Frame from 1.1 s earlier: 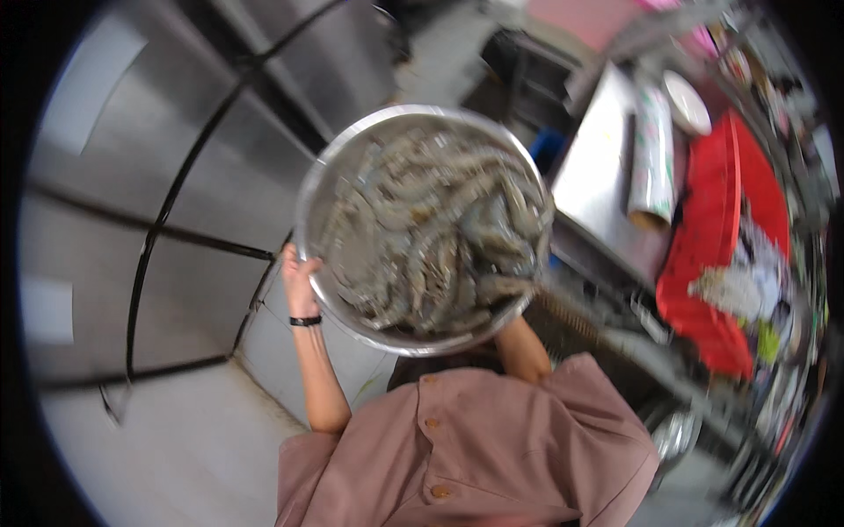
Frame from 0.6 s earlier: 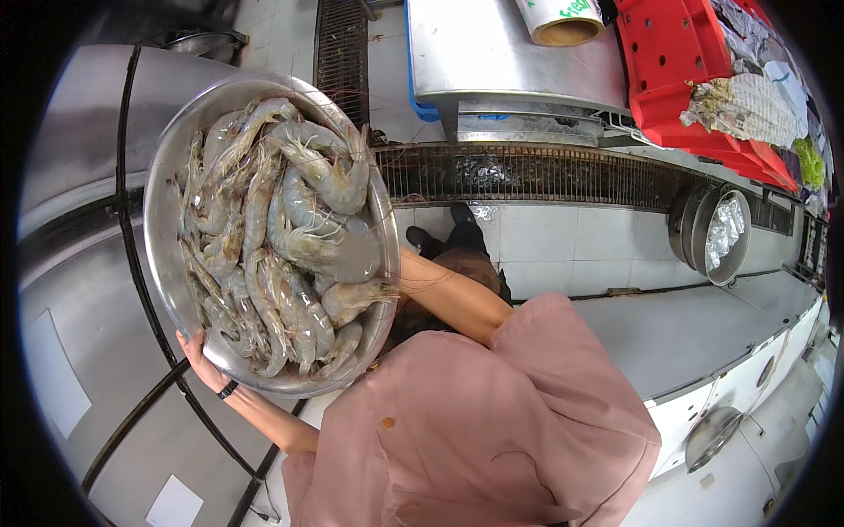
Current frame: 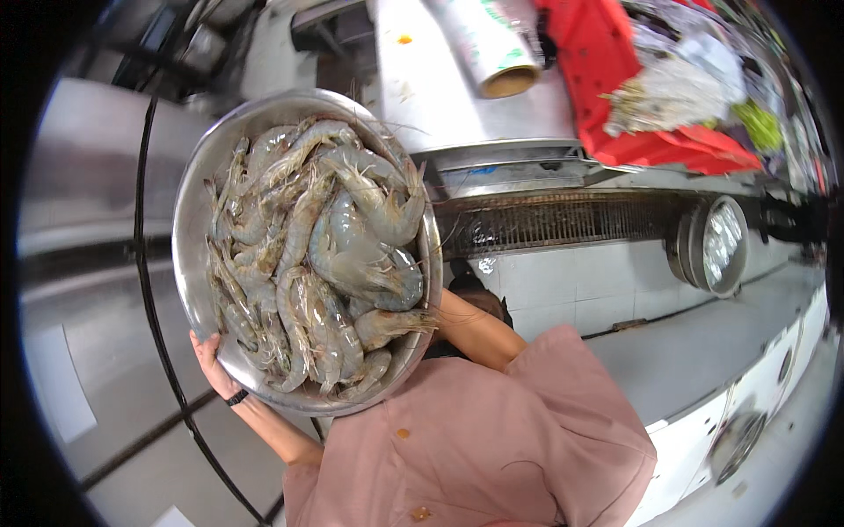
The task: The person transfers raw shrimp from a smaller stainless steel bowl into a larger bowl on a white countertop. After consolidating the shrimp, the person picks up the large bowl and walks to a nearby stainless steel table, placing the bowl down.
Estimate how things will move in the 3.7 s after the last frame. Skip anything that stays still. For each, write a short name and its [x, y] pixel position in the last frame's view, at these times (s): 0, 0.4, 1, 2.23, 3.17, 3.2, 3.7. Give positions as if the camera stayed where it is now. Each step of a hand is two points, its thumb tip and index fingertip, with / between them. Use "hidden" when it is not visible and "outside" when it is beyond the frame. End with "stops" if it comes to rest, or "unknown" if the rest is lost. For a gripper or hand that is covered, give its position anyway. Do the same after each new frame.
stainless steel bowl of raw shrimp: [307, 253] [350, 247] [442, 496] outside [593, 513] [593, 513] hidden
left hand: [214, 337]/[200, 320] [215, 280]/[208, 250] [404, 395]/[417, 390] [590, 492]/[605, 472] [302, 292]/[304, 289] [305, 293]/[307, 290] [366, 263]/[370, 259]
right hand: [376, 242]/[370, 242] [395, 273]/[390, 266] [485, 472]/[488, 456] outside outside [495, 522]/outside [403, 297]/[410, 288]

